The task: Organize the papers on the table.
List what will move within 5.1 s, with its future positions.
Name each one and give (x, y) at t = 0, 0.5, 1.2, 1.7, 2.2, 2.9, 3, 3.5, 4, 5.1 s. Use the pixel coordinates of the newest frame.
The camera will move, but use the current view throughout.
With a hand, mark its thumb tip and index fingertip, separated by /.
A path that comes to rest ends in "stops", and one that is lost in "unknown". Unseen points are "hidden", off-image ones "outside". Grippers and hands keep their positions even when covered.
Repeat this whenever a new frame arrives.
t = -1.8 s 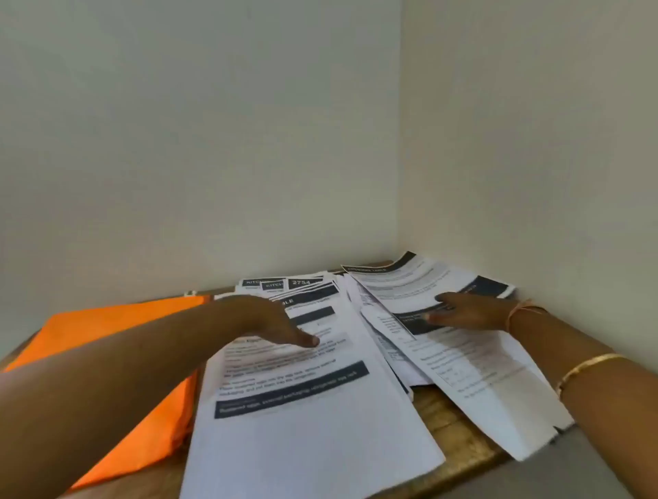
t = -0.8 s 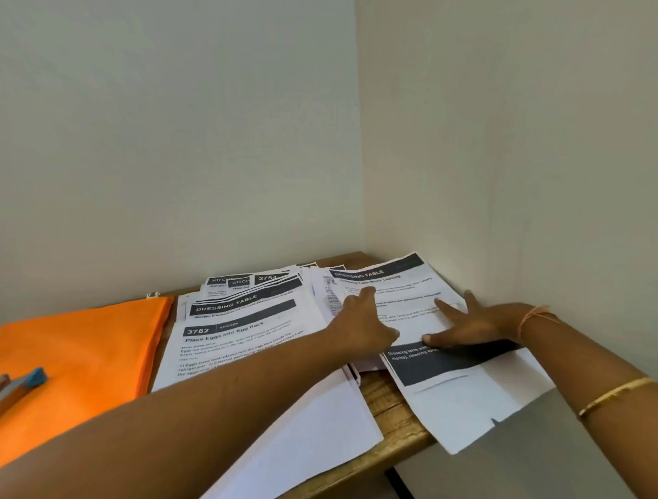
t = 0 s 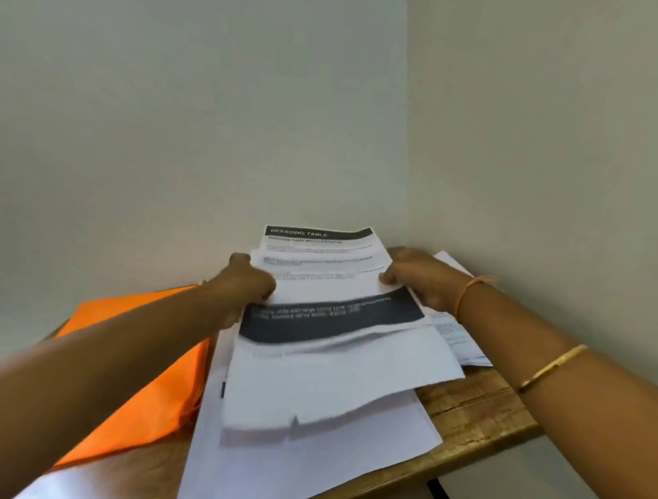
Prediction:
Dressing Table sheet with black bands: (324, 283) (291, 342) (311, 157) (348, 219) (410, 308) (316, 309) (300, 312) (298, 304) (300, 271) (282, 234)
stack of printed white papers: (308, 432) (299, 385) (310, 194) (346, 222) (409, 315) (318, 320) (301, 322) (301, 316) (301, 284) (274, 225)
left hand: (267, 288)/(262, 263) (257, 349)/(237, 319) (264, 210)/(229, 188) (302, 222)/(289, 205) (366, 292)/(345, 285) (281, 306)/(263, 299) (267, 311)/(248, 305) (259, 305)/(259, 305) (256, 277)/(249, 264) (235, 248)/(224, 233)
right hand: (386, 284)/(378, 281) (340, 305)/(356, 283) (368, 182)/(363, 163) (394, 205)/(392, 189) (432, 275)/(467, 243) (351, 298)/(365, 285) (330, 301)/(347, 289) (339, 288)/(347, 281) (344, 265)/(351, 270) (340, 223)/(344, 217)

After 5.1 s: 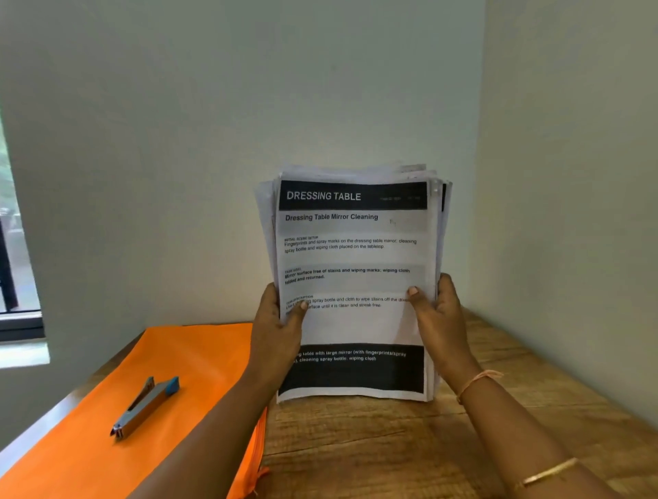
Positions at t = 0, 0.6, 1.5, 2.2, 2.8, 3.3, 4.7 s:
Dressing Table sheet with black bands: (353, 288) (364, 286) (372, 288) (383, 261) (348, 292) (313, 291) (369, 310)
stack of printed white papers: (355, 283) (362, 281) (367, 284) (373, 257) (339, 289) (310, 296) (368, 308)
left hand: (306, 298)/(297, 282) (321, 310)/(307, 296) (326, 333)/(314, 318) (334, 326)/(331, 321) (318, 325)/(310, 325) (333, 330)/(328, 320) (313, 352)/(303, 333)
right hand: (413, 283)/(418, 277) (416, 284)/(419, 281) (415, 304)/(414, 301) (420, 279)/(421, 275) (403, 304)/(426, 310) (362, 325)/(361, 306) (439, 305)/(437, 300)

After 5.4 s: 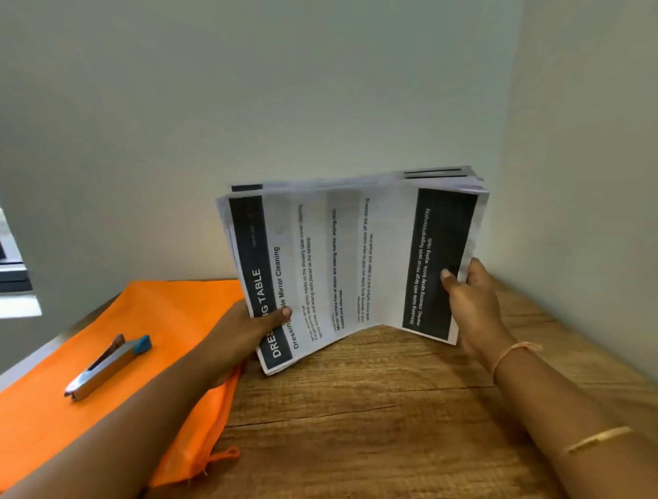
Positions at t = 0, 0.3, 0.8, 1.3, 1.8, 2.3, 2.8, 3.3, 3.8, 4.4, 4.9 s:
Dressing Table sheet with black bands: (352, 268) (351, 257) (344, 260) (351, 275) (360, 247) (359, 230) (348, 240) (352, 228) (325, 242) (329, 239) (314, 250)
stack of printed white papers: (352, 264) (351, 255) (344, 260) (351, 279) (358, 249) (356, 230) (347, 240) (346, 226) (323, 241) (327, 239) (309, 252)
left hand: (291, 308)/(296, 294) (288, 300)/(292, 285) (291, 300)/(297, 288) (353, 313)/(349, 304) (283, 295)/(278, 269) (295, 285)/(279, 249) (313, 293)/(314, 286) (304, 290)/(301, 285) (301, 304)/(301, 295) (301, 299)/(302, 290) (331, 300)/(327, 282)
right hand: (446, 265)/(443, 261) (447, 259)/(444, 254) (426, 279)/(470, 280) (388, 302)/(376, 282) (407, 264)/(406, 242) (405, 257)/(411, 237) (397, 276)/(399, 268) (393, 282)/(392, 271) (387, 291)/(381, 278) (385, 297)/(377, 284) (359, 301)/(350, 290)

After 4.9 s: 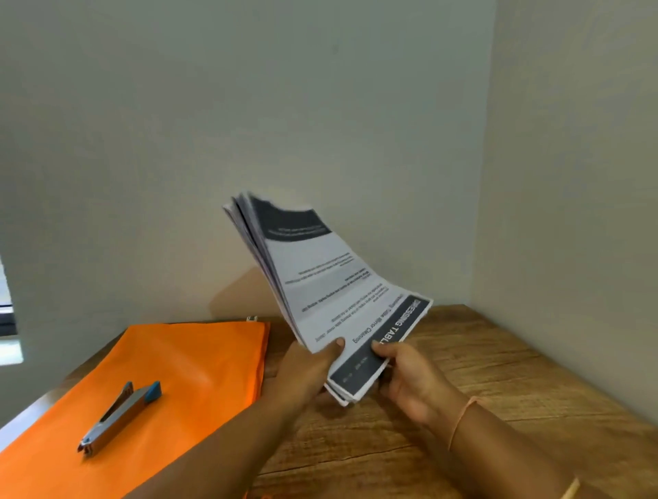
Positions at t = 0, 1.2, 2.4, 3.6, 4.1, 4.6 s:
Dressing Table sheet with black bands: (327, 293) (362, 305) (369, 309) (361, 276) (362, 283) (360, 260)
stack of printed white papers: (322, 295) (358, 305) (367, 311) (358, 274) (359, 283) (356, 262)
left hand: (345, 340)/(339, 323) (310, 339)/(301, 321) (301, 312)/(308, 301) (316, 309)/(310, 303) (316, 312)/(311, 298) (310, 310)/(305, 297)
right hand: (369, 342)/(360, 331) (430, 322)/(431, 307) (417, 326)/(411, 300) (409, 298)/(414, 283) (420, 292)/(422, 284) (415, 291)/(415, 281)

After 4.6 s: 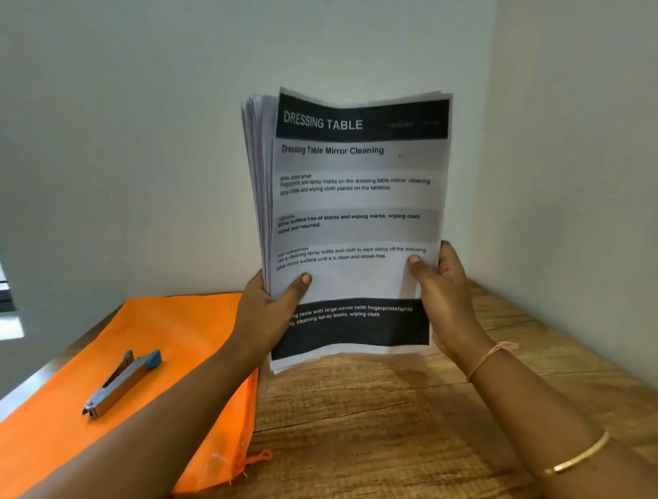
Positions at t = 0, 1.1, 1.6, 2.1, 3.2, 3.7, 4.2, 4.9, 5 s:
Dressing Table sheet with black bands: (356, 226) (334, 261) (341, 248) (351, 284) (363, 277) (366, 279) (369, 278) (380, 274) (371, 264)
stack of printed white papers: (352, 228) (329, 261) (336, 258) (351, 302) (361, 275) (364, 279) (366, 278) (371, 274) (369, 264)
left hand: (306, 277)/(300, 264) (310, 303)/(307, 294) (259, 275)/(257, 257) (261, 284)/(256, 281) (307, 299)/(284, 281) (313, 321)/(305, 301) (313, 316)/(304, 301) (306, 319)/(302, 314) (304, 313)/(298, 305)
right hand: (411, 256)/(412, 246) (402, 283)/(411, 285) (414, 283)/(405, 281) (433, 277)/(426, 268) (432, 273)/(450, 261) (435, 276)/(445, 266) (442, 274)/(446, 268) (442, 277)/(441, 272) (446, 269)/(446, 265)

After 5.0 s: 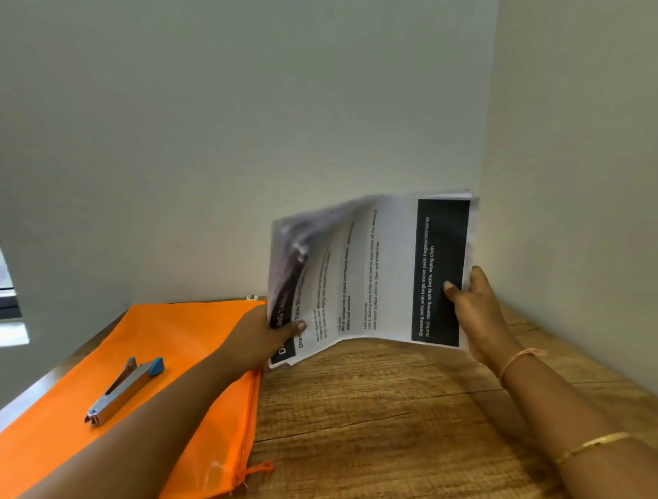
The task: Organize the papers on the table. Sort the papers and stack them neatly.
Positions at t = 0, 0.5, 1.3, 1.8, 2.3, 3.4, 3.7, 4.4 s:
Dressing Table sheet with black bands: (372, 273) (377, 286) (342, 324) (342, 350) (337, 357) (348, 329) (398, 327) (484, 325)
stack of printed white papers: (370, 273) (372, 285) (340, 330) (344, 362) (336, 369) (340, 358) (322, 350) (330, 345)
left hand: (306, 321)/(300, 313) (306, 323)/(300, 328) (312, 361)/(306, 326) (274, 361)/(291, 340) (275, 362)/(282, 343) (284, 330)/(273, 309) (279, 326)/(270, 305) (276, 327)/(267, 306)
right hand: (448, 277)/(448, 273) (445, 287)/(444, 283) (399, 342)/(394, 336) (392, 321)/(399, 314) (351, 374)/(358, 340) (406, 328)/(398, 334) (458, 327)/(452, 319) (454, 338)/(464, 318)

